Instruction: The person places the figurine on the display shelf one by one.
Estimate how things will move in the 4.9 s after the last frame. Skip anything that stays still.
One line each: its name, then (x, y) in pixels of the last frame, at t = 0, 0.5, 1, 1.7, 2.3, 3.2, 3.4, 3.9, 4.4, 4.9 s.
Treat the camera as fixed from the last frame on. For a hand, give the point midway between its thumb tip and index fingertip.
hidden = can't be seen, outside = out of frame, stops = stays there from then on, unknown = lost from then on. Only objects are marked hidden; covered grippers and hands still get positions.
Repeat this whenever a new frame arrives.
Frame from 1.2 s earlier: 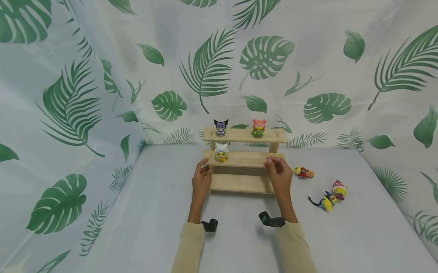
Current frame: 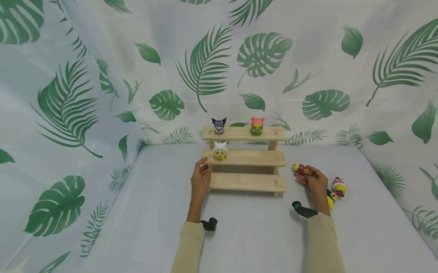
red and yellow-green alien figurine: (301, 170) (300, 170) (298, 169) (300, 169) (304, 167) (298, 155) (295, 153) (277, 147) (262, 151) (260, 152)
right hand: (313, 171) (310, 169) (308, 169) (308, 170) (310, 166) (299, 155) (298, 153) (281, 148) (267, 151) (266, 153)

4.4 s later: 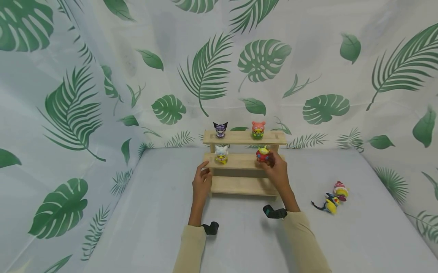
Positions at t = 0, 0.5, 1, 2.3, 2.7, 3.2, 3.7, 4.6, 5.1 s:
right hand: (268, 155) (267, 157) (266, 158) (265, 159) (265, 159) (265, 158) (265, 158) (271, 159) (322, 164)

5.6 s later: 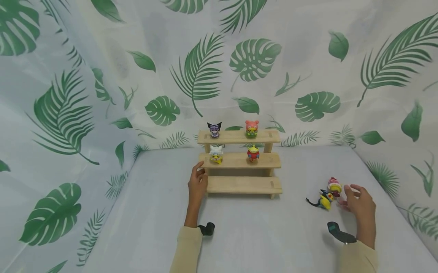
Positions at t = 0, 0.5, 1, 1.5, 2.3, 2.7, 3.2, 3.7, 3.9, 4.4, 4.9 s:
pink and white bear figurine: (334, 187) (334, 187) (334, 187) (344, 182) (331, 177) (325, 174) (309, 174) (291, 172) (284, 173) (261, 174) (238, 175)
right hand: (356, 183) (347, 185) (345, 186) (356, 179) unknown

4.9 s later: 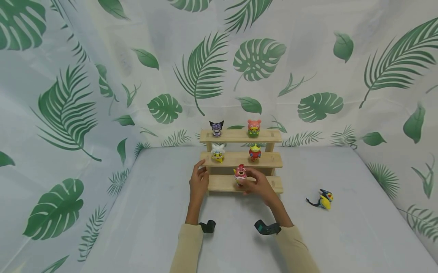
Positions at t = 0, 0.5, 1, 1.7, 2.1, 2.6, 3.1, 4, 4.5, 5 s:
pink and white bear figurine: (240, 174) (226, 176) (219, 178) stops
right hand: (246, 174) (233, 176) (226, 178) (224, 178) (225, 178) (224, 177) (225, 178) (225, 179) (229, 181) (241, 184)

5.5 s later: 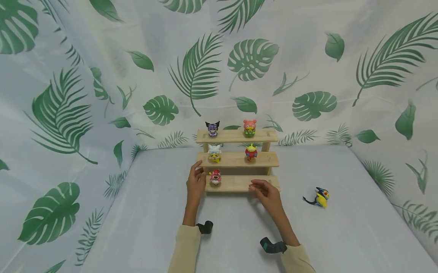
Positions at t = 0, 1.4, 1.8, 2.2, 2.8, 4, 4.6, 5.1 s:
black and yellow figurine with tail: (321, 198) (321, 198) (322, 197) (322, 196) (327, 191) (281, 180) (260, 178) (253, 177)
right hand: (259, 185) (346, 194) (332, 191) (331, 193) (335, 189) (283, 182) (266, 179) (259, 178)

